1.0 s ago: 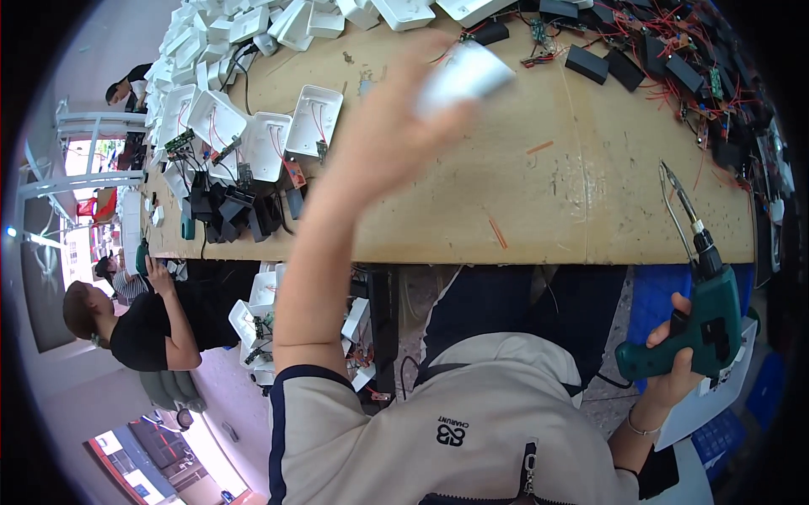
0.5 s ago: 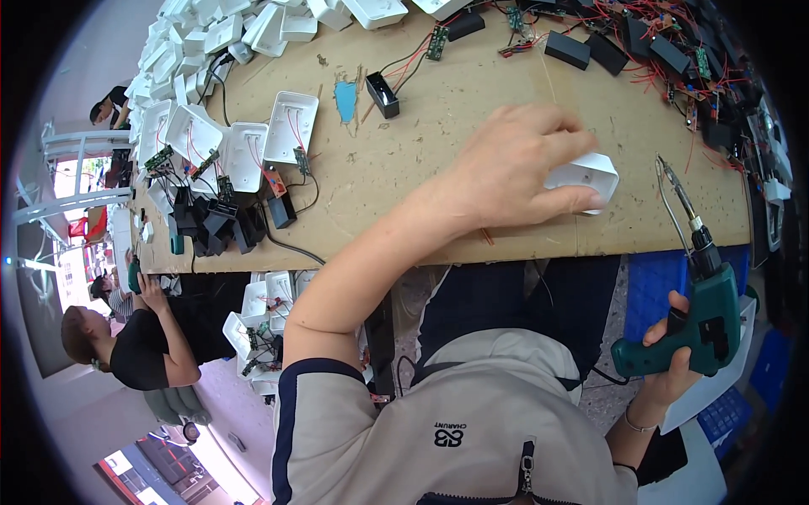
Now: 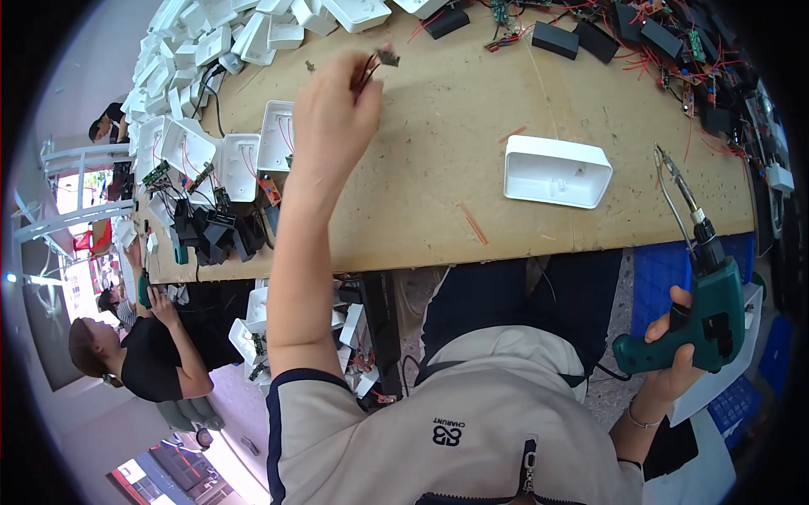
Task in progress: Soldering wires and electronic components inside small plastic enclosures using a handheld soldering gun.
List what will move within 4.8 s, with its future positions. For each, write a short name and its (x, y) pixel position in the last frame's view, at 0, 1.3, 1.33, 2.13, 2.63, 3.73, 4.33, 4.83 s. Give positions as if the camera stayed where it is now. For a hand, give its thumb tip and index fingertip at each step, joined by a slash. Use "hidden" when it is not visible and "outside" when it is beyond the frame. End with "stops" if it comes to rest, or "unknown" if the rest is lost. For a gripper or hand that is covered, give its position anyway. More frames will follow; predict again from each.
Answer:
green soldering gun: (708, 313) (679, 241) (673, 238) (650, 218) (652, 218) (652, 215) (651, 210) (700, 326)
black box with wires and circuit board: (374, 68) (338, 181) (336, 180) (467, 191) (475, 192) (473, 188) (473, 169) hidden
left hand: (375, 83)/(369, 62) (212, 141)/(234, 122) (192, 139)/(215, 115) (542, 250)/(557, 230) (502, 276)/(514, 257) (509, 291)/(519, 275) (543, 220)/(557, 197) (550, 183)/(552, 174)
right hand: (689, 348)/(705, 287) (684, 278)/(655, 205) (681, 271)/(650, 198) (671, 230)/(633, 174) (671, 230)/(633, 173) (669, 227)/(633, 171) (667, 220)/(637, 165) (673, 376)/(683, 298)

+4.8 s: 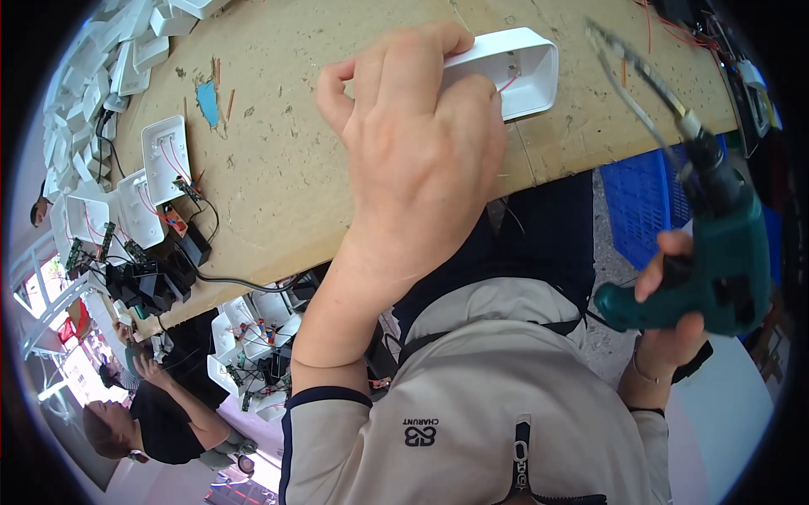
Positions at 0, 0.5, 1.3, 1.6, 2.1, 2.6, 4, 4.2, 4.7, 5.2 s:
green soldering gun: (718, 259) (686, 268) (677, 241) (673, 246) (669, 249) hidden (703, 276) (709, 270) (705, 262) (708, 246)
black box with wires and circuit board: hidden hidden hidden hidden hidden hidden (383, 92) (383, 92) (367, 107) (371, 108)
right hand: (695, 331)/(688, 222) (654, 341)/(659, 240) (640, 307)/(645, 233) (631, 310)/(643, 237) (628, 318)/(645, 224) unknown

